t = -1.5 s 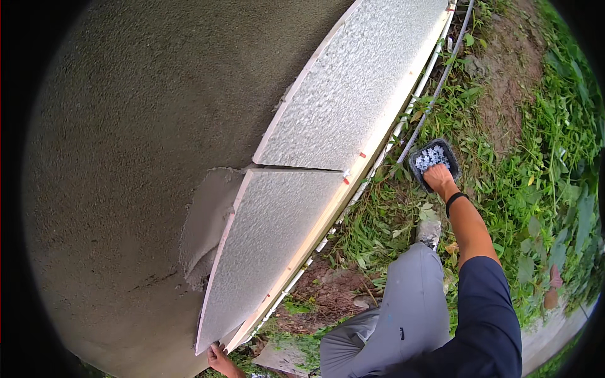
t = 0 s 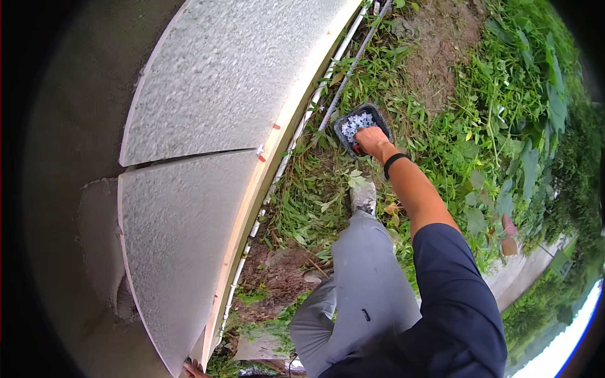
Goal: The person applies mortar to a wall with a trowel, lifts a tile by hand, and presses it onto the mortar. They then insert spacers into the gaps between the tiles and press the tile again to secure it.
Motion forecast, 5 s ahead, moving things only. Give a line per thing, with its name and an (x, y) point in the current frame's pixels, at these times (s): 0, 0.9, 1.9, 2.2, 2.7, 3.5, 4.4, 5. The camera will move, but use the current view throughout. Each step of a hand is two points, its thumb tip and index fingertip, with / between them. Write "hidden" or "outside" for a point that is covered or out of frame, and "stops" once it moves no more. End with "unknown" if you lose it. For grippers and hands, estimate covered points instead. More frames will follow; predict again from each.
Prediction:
small white tile spacer: hidden (287, 155) (270, 147) (290, 163) (235, 289) (225, 283) (224, 285) hidden
left hand: (187, 364)/(187, 360) (187, 358)/(190, 354) (189, 358)/(193, 353) stops
right hand: (362, 144)/(363, 143) (289, 159)/(286, 159) (272, 144)/(273, 151) (290, 161)/(291, 165) (234, 292)/(237, 292) (225, 287)/(234, 285) (225, 287)/(231, 284) (223, 288)/(226, 279)

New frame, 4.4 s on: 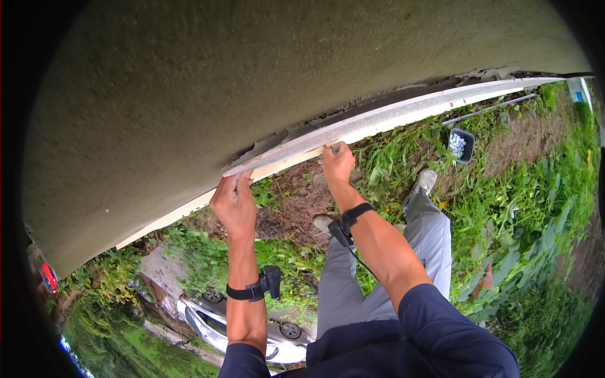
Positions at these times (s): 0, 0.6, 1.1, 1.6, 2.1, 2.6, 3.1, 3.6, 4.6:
small white tile spacer: hidden hidden hidden hidden hidden (455, 143) (496, 91) (498, 80) (483, 72)
left hand: (245, 172)/(242, 171) (236, 175)/(237, 172) (236, 174)/(234, 173) (236, 177)/(223, 171) (212, 181)/(195, 185) (224, 179)/(215, 181) (223, 174)/(220, 172) (234, 171)/(232, 170) (217, 179)/(207, 179)
right hand: (328, 148)/(333, 152) (319, 148)/(325, 146) (342, 159)/(346, 158) (456, 162)/(455, 163) (447, 149)/(448, 144) (455, 149)/(457, 146) (509, 94)/(508, 95) (507, 82)/(507, 86) (467, 147)/(466, 147)

